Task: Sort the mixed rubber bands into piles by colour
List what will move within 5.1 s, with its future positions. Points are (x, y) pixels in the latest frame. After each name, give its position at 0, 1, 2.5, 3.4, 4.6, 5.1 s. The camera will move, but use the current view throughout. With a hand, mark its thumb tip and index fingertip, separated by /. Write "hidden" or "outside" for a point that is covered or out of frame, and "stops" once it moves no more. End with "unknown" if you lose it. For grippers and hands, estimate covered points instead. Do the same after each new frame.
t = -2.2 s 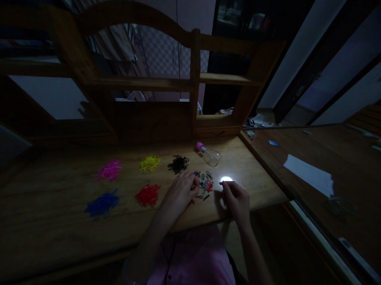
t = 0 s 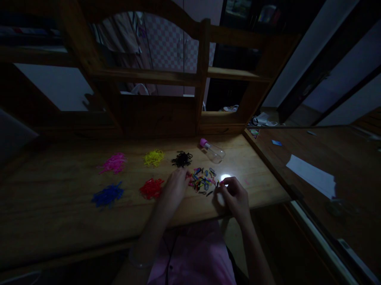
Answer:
small bunch of red rubber bands: (188, 174) (210, 181) (203, 186) (145, 178) (147, 183) hidden
left hand: (189, 179)/(191, 177) (213, 183)/(214, 179) (206, 186)/(205, 181) (150, 181)/(154, 173) (142, 183)/(152, 177) (139, 188)/(153, 175)
right hand: (222, 186)/(223, 186) (223, 183)/(222, 185) (210, 188)/(205, 179) (218, 180)/(217, 177) (214, 183)/(218, 178) (214, 186)/(217, 181)

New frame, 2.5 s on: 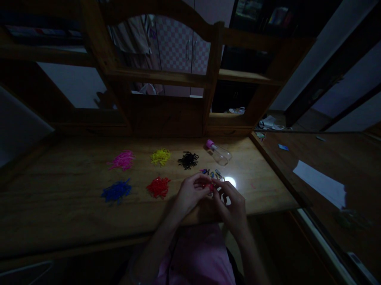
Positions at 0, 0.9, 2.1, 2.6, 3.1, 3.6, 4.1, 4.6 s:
small bunch of red rubber bands: (210, 188) (153, 177) (155, 181) hidden hidden hidden hidden hidden
pink rubber band: hidden hidden (219, 182) (218, 184) (201, 196) (200, 199) (200, 201) hidden
left hand: (213, 188)/(212, 183) (157, 180)/(162, 172) (151, 182)/(160, 176) (147, 186)/(161, 174) (199, 199)/(200, 189) (194, 200)/(196, 198) (193, 203)/(197, 199) unknown
right hand: (217, 190)/(212, 180) (225, 183)/(224, 180) (222, 186)/(225, 180) (221, 188)/(224, 183) (209, 203)/(210, 189) (208, 205)/(209, 193) (207, 204)/(209, 192) (222, 195)/(222, 188)

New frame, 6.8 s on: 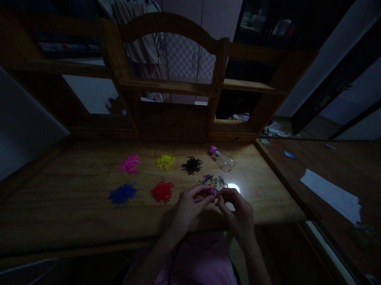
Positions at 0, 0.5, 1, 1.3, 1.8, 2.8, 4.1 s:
small bunch of pink rubber bands: (213, 192) (192, 191) (123, 162) hidden hidden hidden hidden
small bunch of pink rubber bands: hidden hidden hidden hidden hidden (208, 176) (190, 216)
left hand: (215, 198)/(214, 190) (193, 188)/(193, 188) (124, 164)/(125, 161) (154, 165)/(155, 162) (209, 181)/(208, 176) (209, 181)/(211, 173) (191, 211)/(192, 210)
right hand: (220, 198)/(219, 197) (218, 203)/(216, 202) (229, 196)/(229, 197) (233, 190)/(232, 191) (235, 190)/(233, 192) (236, 190)/(233, 192) (223, 186)/(223, 184)

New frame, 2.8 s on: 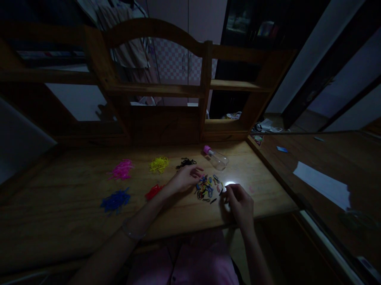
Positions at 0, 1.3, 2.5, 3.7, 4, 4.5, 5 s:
small bunch of pink rubber bands: (202, 176) (185, 217) (184, 214) (184, 214) (185, 214) (185, 214) (184, 211)
left hand: (202, 180)/(205, 172) (186, 211)/(187, 210) (183, 211)/(187, 210) (185, 211)/(188, 210) (184, 211)/(187, 209) (184, 212)/(187, 209) (183, 211)/(184, 200)
right hand: (229, 187)/(227, 189) (217, 185)/(217, 183) (218, 180)/(218, 182) (213, 180)/(212, 180) (203, 189)/(201, 190) (198, 202)/(191, 202) (198, 199)/(192, 200)

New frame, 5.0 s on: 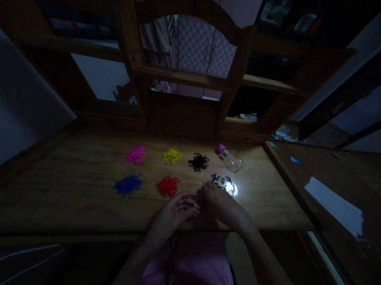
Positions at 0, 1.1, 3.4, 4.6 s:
small bunch of pink rubber bands: (196, 209) (205, 201) hidden hidden
left hand: (196, 209)/(196, 197) (205, 207)/(205, 195) unknown
right hand: (210, 199)/(203, 198) (208, 198)/(208, 198) (244, 186)/(240, 184) (246, 186)/(241, 186)

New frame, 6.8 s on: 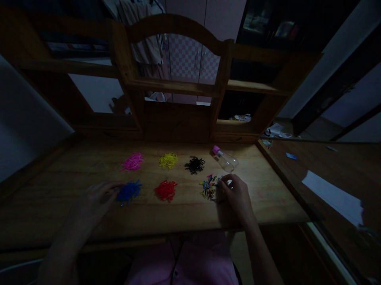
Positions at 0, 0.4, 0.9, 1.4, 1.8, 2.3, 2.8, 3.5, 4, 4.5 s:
right hand: (223, 181)/(223, 181) (221, 180)/(221, 176) (226, 185)/(222, 180) (223, 186)/(216, 184) (225, 181)/(220, 179) (212, 191)/(209, 187) (213, 183)/(207, 179) (214, 185)/(205, 184) (215, 184)/(208, 181) (204, 188)/(198, 185)

